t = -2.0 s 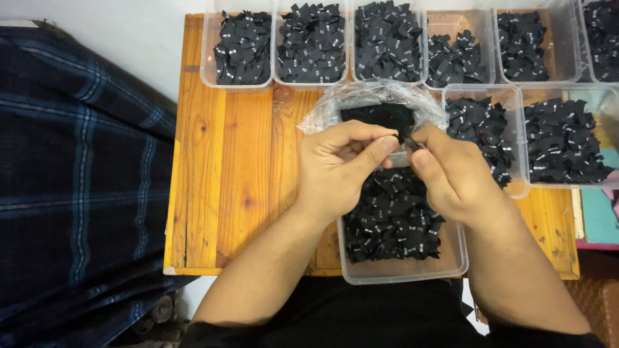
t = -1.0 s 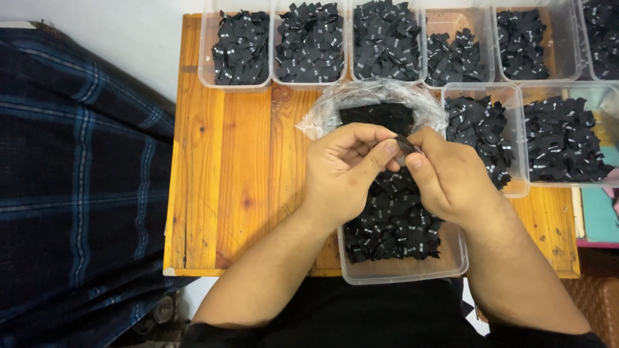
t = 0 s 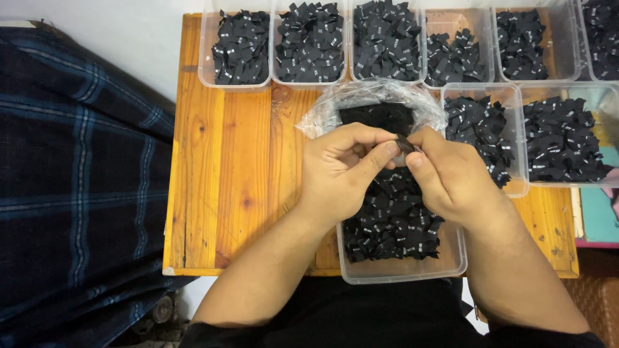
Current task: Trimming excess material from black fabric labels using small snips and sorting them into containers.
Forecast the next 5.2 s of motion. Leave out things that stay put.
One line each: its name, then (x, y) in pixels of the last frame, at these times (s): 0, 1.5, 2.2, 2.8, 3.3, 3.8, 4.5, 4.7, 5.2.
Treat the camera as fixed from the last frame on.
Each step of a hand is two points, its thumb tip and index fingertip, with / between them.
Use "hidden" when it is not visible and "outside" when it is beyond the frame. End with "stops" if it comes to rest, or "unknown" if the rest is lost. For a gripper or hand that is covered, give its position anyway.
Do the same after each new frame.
pink-handled thread snips: (411, 148) (437, 140) (430, 67) (419, 165) (437, 143) (459, 138) (450, 127) (433, 124) (445, 102)
black fabric label: hidden hidden hidden hidden hidden hidden (393, 140) (389, 133) (397, 119)
left hand: (396, 144)/(396, 137) (399, 152)/(406, 135) (342, 131)/(357, 109) (363, 151)/(376, 151) (372, 194)/(376, 208) (372, 196)/(372, 207) (385, 145)/(391, 132) (385, 143)/(384, 123) (369, 132)/(377, 116)
right hand: (414, 152)/(404, 153) (415, 142)/(414, 147) (423, 81)/(429, 42) (416, 170)/(421, 156) (429, 153)/(434, 128) (440, 144)/(438, 123) (427, 130)/(419, 133) (404, 139)/(403, 130) (408, 112)/(418, 127)

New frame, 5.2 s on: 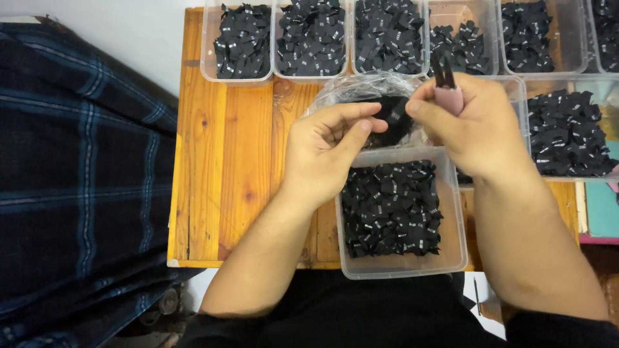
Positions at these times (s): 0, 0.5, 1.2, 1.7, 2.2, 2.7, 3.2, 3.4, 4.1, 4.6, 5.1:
pink-handled thread snips: (447, 93) (429, 51) (398, 167) (448, 156) (475, 130) (464, 121) (419, 129) (408, 136) (404, 134) (404, 135) (408, 139)
black fabric label: hidden hidden hidden (402, 158) (399, 142) (398, 138) (378, 120) (375, 119) (381, 123) (379, 121) (382, 128)
left hand: (370, 123)/(378, 107) (358, 115)/(362, 101) (341, 114)/(342, 96) (359, 125)/(362, 112) (395, 151)/(396, 139) (392, 146)/(394, 141) (374, 126)/(375, 117) (371, 126)/(371, 115) (377, 130)/(376, 118) (374, 127)/(376, 118) (378, 132)/(384, 131)
right hand: (409, 103)/(419, 119) (411, 52)/(412, 43) (407, 168)/(414, 167) (405, 164)/(438, 167) (411, 141)/(450, 145) (406, 136)/(440, 135) (423, 132)/(404, 129) (403, 144)/(400, 135) (403, 141)/(397, 137) (404, 141)/(397, 140) (410, 145)/(403, 137)

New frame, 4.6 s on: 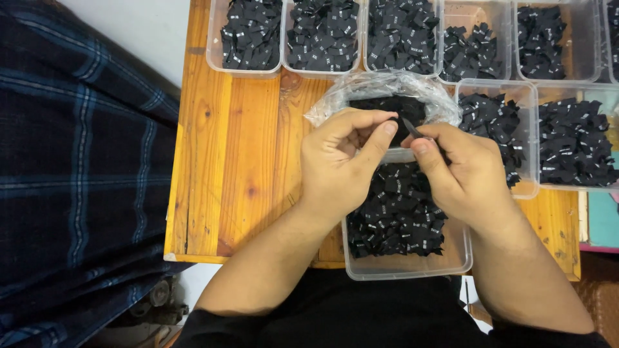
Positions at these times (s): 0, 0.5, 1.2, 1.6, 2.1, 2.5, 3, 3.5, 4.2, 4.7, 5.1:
pink-handled thread snips: (418, 136) (421, 140) (419, 141) (418, 141) (417, 141) (416, 140) (418, 136) (461, 135) (488, 136) (474, 151) (477, 149)
black fabric label: (397, 121) (399, 128) (401, 132) (401, 132) (400, 133) (399, 131) (401, 127) (403, 132) (413, 142) (419, 149) (422, 145)
left hand: (391, 127)/(393, 117) (396, 132)/(401, 131) (400, 135)/(406, 138) (399, 137)/(405, 139) (400, 137)/(405, 140) (395, 136)/(401, 138) (395, 129)/(401, 129) (397, 131)/(404, 127) (405, 145)/(412, 130) (416, 157)/(419, 121) (412, 153)/(417, 125)
right hand: (418, 142)/(410, 140) (424, 147)/(416, 138) (421, 146)/(413, 140) (421, 148)/(412, 141) (419, 148)/(414, 144) (417, 146)/(413, 146) (423, 140)/(414, 146) (429, 140)/(432, 117) (450, 126)/(443, 119) (426, 147)/(431, 141) (434, 144)/(435, 140)

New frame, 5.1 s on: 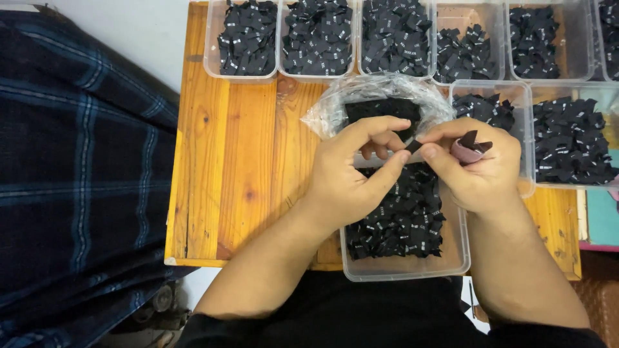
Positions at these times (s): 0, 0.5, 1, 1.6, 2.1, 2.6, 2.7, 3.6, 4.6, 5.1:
pink-handled thread snips: (468, 149) (465, 148) (462, 147) (482, 136) (485, 127) (493, 114) (494, 115) (470, 136) (469, 140) (427, 137)
black fabric label: (413, 146) (413, 145) (412, 148) (373, 123) hidden hidden hidden hidden hidden hidden
left hand: (402, 154)/(406, 126) (402, 151)/(405, 128) (405, 156)/(406, 131) (368, 127)/(372, 118) (242, 61)/(242, 40) (384, 184)/(390, 192) (386, 182)/(386, 194) (401, 142)/(405, 142) (408, 144)/(411, 141) (398, 131)/(400, 128)
right hand: (426, 145)/(427, 140) (424, 139)/(424, 138) (422, 140)/(422, 142) (444, 129)/(445, 121) (450, 115)/(450, 115) (471, 106)/(452, 97) (473, 105)/(453, 96) (434, 131)/(428, 123) (430, 131)/(427, 128) (431, 146)/(421, 135)

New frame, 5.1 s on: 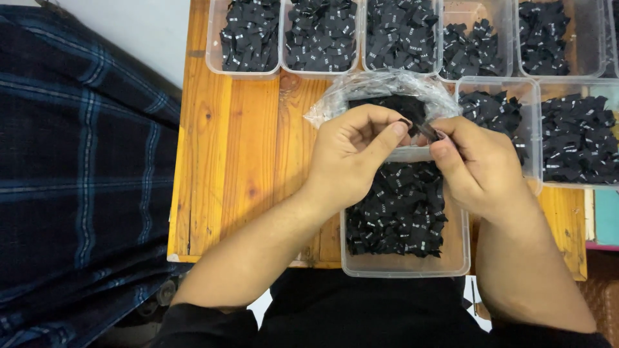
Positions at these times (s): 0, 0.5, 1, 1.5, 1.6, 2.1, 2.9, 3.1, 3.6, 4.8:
pink-handled thread snips: (433, 134) (423, 138) (424, 136) (424, 136) (425, 137) (423, 136) (449, 130) (447, 145) (461, 144) (468, 142)
black fabric label: (409, 126) (398, 122) (397, 121) (398, 122) (398, 123) (398, 122) (401, 122) (411, 130) (416, 138) (415, 139)
left hand: (404, 129)/(406, 125) (396, 128)/(397, 129) (395, 128)/(396, 125) (397, 130)/(399, 128) (398, 130)/(399, 128) (397, 129)/(398, 128) (398, 129)/(398, 119) (409, 138)/(407, 127) (412, 142)/(408, 130) (412, 149)/(411, 132)
right hand: (437, 143)/(427, 133) (426, 147)/(425, 140) (425, 144)/(423, 136) (426, 143)/(425, 137) (426, 144)/(424, 136) (426, 143)/(424, 138) (433, 145)/(429, 131) (413, 153)/(421, 131) (424, 146)/(428, 141) (431, 146)/(433, 136)

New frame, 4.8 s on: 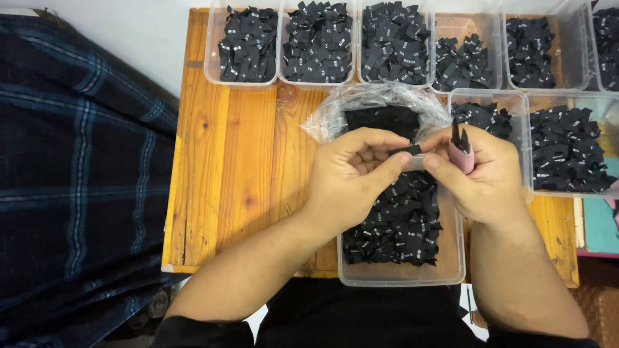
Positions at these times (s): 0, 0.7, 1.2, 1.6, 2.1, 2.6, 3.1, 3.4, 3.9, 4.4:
pink-handled thread snips: (461, 153) (471, 144) (471, 147) outside outside (509, 166) (464, 169) (469, 162) (470, 159) (436, 155)
black fabric label: (410, 150) (420, 144) (421, 147) (590, 58) hidden hidden hidden hidden hidden hidden
black fabric label: hidden hidden hidden hidden hidden hidden (410, 172) (413, 165) (415, 158) (402, 142)
left hand: (408, 160)/(406, 144) (406, 154)/(403, 136) (405, 155)/(402, 137) (392, 218)/(395, 222) (408, 209)/(427, 197) (417, 189)/(430, 152) (413, 179)/(419, 138) (408, 170)/(416, 144) (413, 167)/(415, 155) (396, 149)/(398, 143)
right hand: (425, 157)/(427, 147) (432, 142)/(437, 148) (435, 143)/(439, 145) (608, 63)/(610, 71) outside (463, 167)/(454, 167) (417, 174)/(419, 172) (421, 166)/(424, 164) (425, 160)/(425, 159) (442, 158)/(405, 154)

